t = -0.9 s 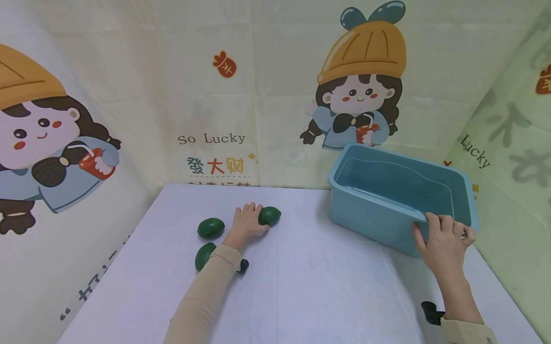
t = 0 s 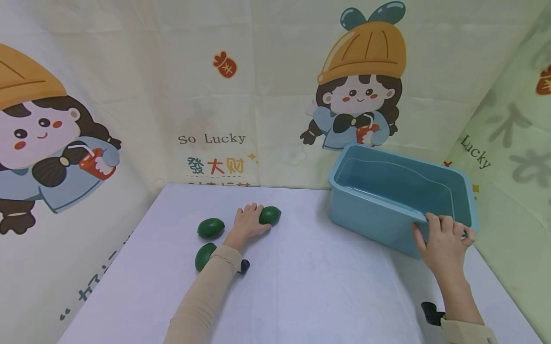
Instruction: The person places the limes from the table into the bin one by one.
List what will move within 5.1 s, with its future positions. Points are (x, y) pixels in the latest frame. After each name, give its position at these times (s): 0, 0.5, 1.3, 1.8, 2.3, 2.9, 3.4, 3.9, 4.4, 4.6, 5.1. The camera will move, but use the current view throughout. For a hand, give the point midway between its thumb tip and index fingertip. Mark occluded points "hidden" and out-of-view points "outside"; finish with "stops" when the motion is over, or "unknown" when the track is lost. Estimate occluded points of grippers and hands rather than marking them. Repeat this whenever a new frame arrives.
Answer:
green lime: (270, 216) (270, 215) (274, 209) (279, 204) (285, 198) (295, 190) (304, 186) (312, 181) (318, 176) (321, 175) (330, 173)
left hand: (265, 218) (266, 217) (271, 212) (275, 206) (281, 200) (292, 193) (301, 188) (308, 182) (314, 177) (317, 176) (326, 174)

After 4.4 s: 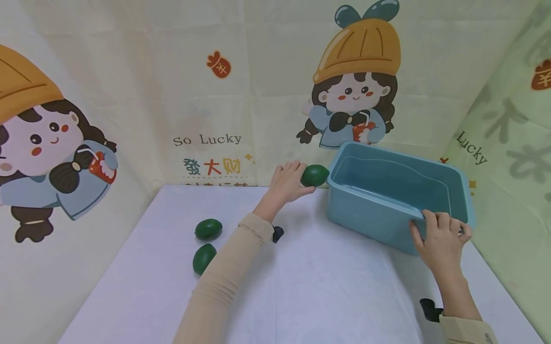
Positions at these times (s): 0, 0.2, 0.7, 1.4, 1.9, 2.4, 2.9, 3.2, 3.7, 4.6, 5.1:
green lime: (314, 176) (317, 174) (326, 172) (339, 172) (350, 173) (358, 175) (370, 175) (375, 176) (380, 177) (388, 183) (393, 193)
left hand: (311, 177) (314, 175) (323, 174) (337, 173) (348, 174) (356, 176) (367, 177) (373, 177) (378, 178) (386, 183) (389, 185)

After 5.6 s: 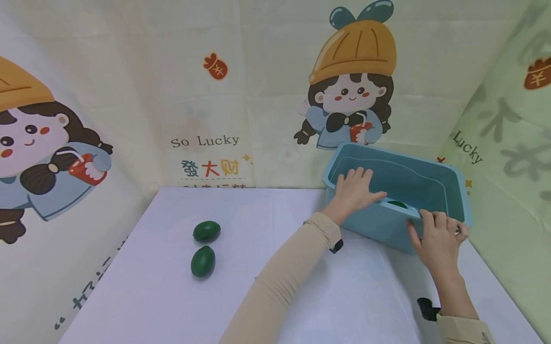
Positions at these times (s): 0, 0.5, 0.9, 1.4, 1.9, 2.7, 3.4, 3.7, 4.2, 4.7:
left hand: (381, 184) (375, 184) (365, 187) (354, 191) (338, 193) (314, 201) (296, 210) (289, 212) (278, 216) (266, 219)

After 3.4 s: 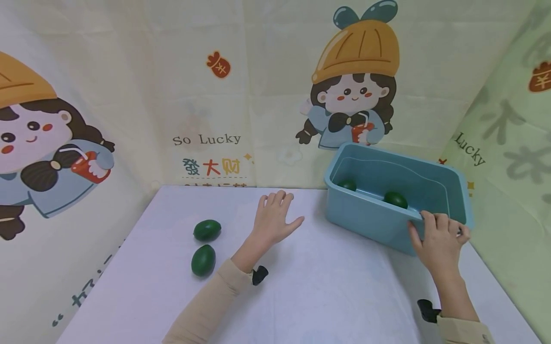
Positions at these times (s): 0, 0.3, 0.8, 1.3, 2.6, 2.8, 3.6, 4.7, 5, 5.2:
left hand: (297, 209) (290, 212) (280, 215) (267, 218) (231, 234) (226, 236) (211, 248) (198, 263) stops

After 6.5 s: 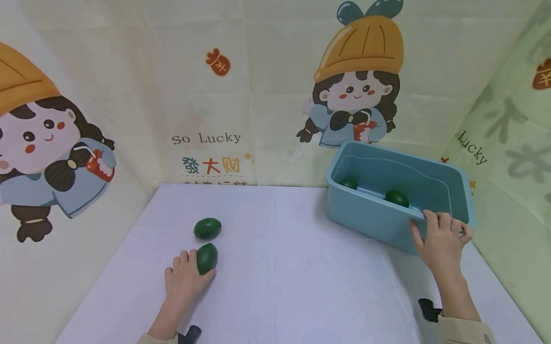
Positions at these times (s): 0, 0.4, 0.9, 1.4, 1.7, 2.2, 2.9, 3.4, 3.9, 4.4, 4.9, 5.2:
green lime: (207, 259) (210, 257) (219, 251) (229, 243) (237, 238) (250, 228) (261, 215) (269, 209) (277, 200) (288, 191) (298, 184) (304, 179)
left hand: (201, 267) (205, 263) (215, 256) (225, 247) (232, 243) (245, 234) (257, 220) (266, 214) (274, 206) (284, 196) (296, 188) (302, 183)

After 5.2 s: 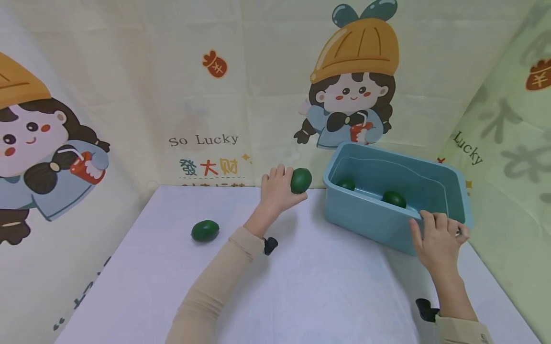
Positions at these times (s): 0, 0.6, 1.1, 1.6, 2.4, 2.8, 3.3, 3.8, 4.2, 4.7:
green lime: (300, 181) (313, 175) (321, 173) (328, 172) (347, 175) (356, 175) (362, 175) (367, 177) (370, 178) (374, 180)
left hand: (299, 184) (312, 178) (320, 174) (328, 173) (348, 176) (356, 176) (363, 177) (368, 179) (371, 179) (374, 182)

